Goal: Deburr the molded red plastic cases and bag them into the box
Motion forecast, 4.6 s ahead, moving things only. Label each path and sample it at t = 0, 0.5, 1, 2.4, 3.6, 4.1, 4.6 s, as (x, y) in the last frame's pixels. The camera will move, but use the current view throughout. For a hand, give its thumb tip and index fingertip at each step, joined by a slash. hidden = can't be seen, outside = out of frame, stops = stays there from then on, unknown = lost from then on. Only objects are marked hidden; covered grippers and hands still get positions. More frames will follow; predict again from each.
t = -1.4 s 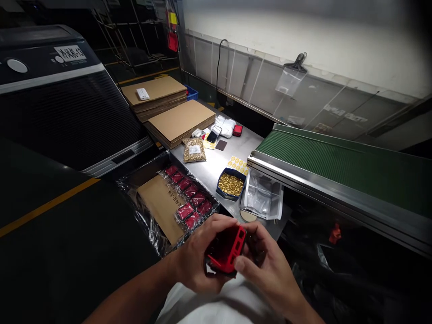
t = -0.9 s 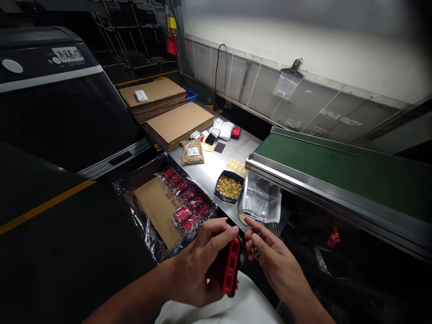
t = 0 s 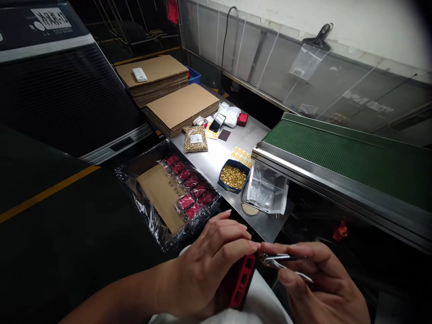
red and black plastic case: (238, 281) (241, 282) (242, 280) (244, 285) hidden hidden (214, 225)
metal nail clipper: (283, 263) (287, 266) (299, 263) (294, 267) (313, 197) (382, 204) (336, 212)
left hand: (242, 295)/(258, 249) (242, 296)/(262, 249) (229, 293)/(263, 247) (230, 301)/(262, 250) unknown
right hand: (279, 266)/(290, 254) (284, 269)/(295, 260) (297, 267)/(301, 245) (293, 272)/(302, 262) (315, 198)/(317, 200) (388, 202)/(395, 209) (346, 210)/(324, 212)

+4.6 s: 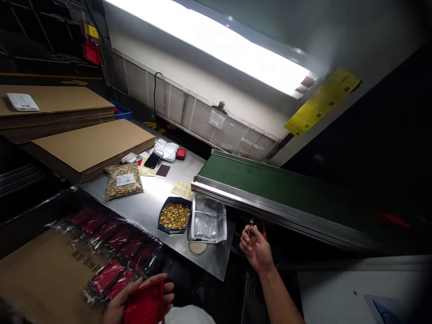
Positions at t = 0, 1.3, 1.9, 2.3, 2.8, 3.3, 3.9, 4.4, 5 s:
red and black plastic case: (145, 304) (149, 322) outside outside outside outside outside (175, 298) (177, 298)
metal nail clipper: (251, 228) (145, 289) (147, 293) (143, 302) (152, 299) (149, 308) outside (189, 250) (188, 249)
left hand: (145, 272)/(166, 277) (130, 264)/(161, 263) (135, 265)/(166, 269) (137, 269)/(168, 273) (136, 269)/(168, 276) (142, 271)/(171, 283) (135, 270)/(172, 276) (149, 288)/(166, 268) (180, 314)/(174, 274)
right hand: (255, 224)/(246, 231) (146, 298)/(145, 297) (159, 293)/(147, 281) (155, 301)/(143, 292) (164, 302)/(150, 290) (162, 309)/(147, 297) outside (195, 239)/(188, 255) (191, 236)/(184, 253)

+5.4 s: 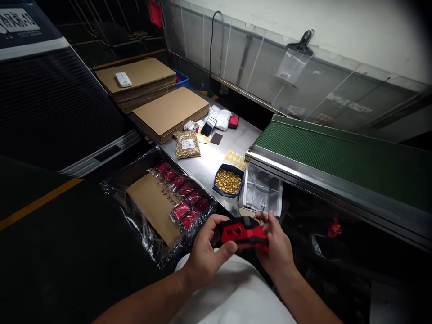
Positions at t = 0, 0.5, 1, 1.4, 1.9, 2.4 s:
red and black plastic case: (244, 235) (253, 238) (252, 257) (244, 250) (239, 245) (235, 244)
metal nail clipper: (264, 213) (278, 214) (272, 218) (296, 216) (326, 260) (247, 233)
left hand: (236, 244)/(230, 223) (239, 242)/(233, 226) (247, 248)/(237, 238) (257, 269)/(242, 221) (250, 261)/(237, 218) (240, 268)/(240, 216)

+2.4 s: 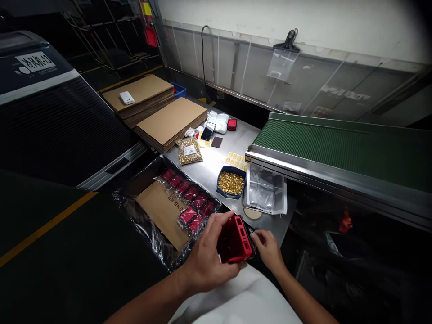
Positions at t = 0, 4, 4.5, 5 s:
red and black plastic case: (234, 240) hidden hidden (216, 241)
metal nail clipper: (253, 232) hidden hidden (268, 221)
small clear plastic bag: hidden (254, 193) (259, 196) (245, 227)
right hand: (254, 233)/(254, 235) (255, 190)/(256, 191) (263, 185)/(260, 189) (237, 217)/(243, 221)

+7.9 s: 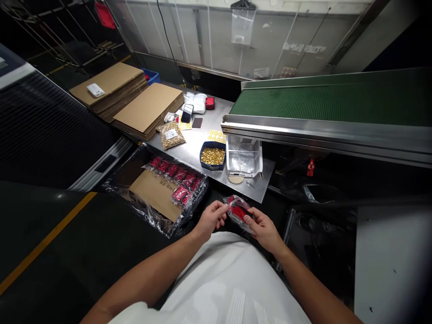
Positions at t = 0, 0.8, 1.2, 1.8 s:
red and black plastic case: (239, 213) (216, 201) (162, 192) (174, 186)
small clear plastic bag: (239, 213) (219, 207) (164, 193) (174, 187)
left hand: (229, 204)/(226, 212) (212, 193)/(215, 192) (164, 187)/(162, 188) (176, 185)/(170, 180)
right hand: (244, 215)/(241, 215) (237, 215)/(235, 208) (252, 222)/(258, 223) (231, 230)/(239, 237)

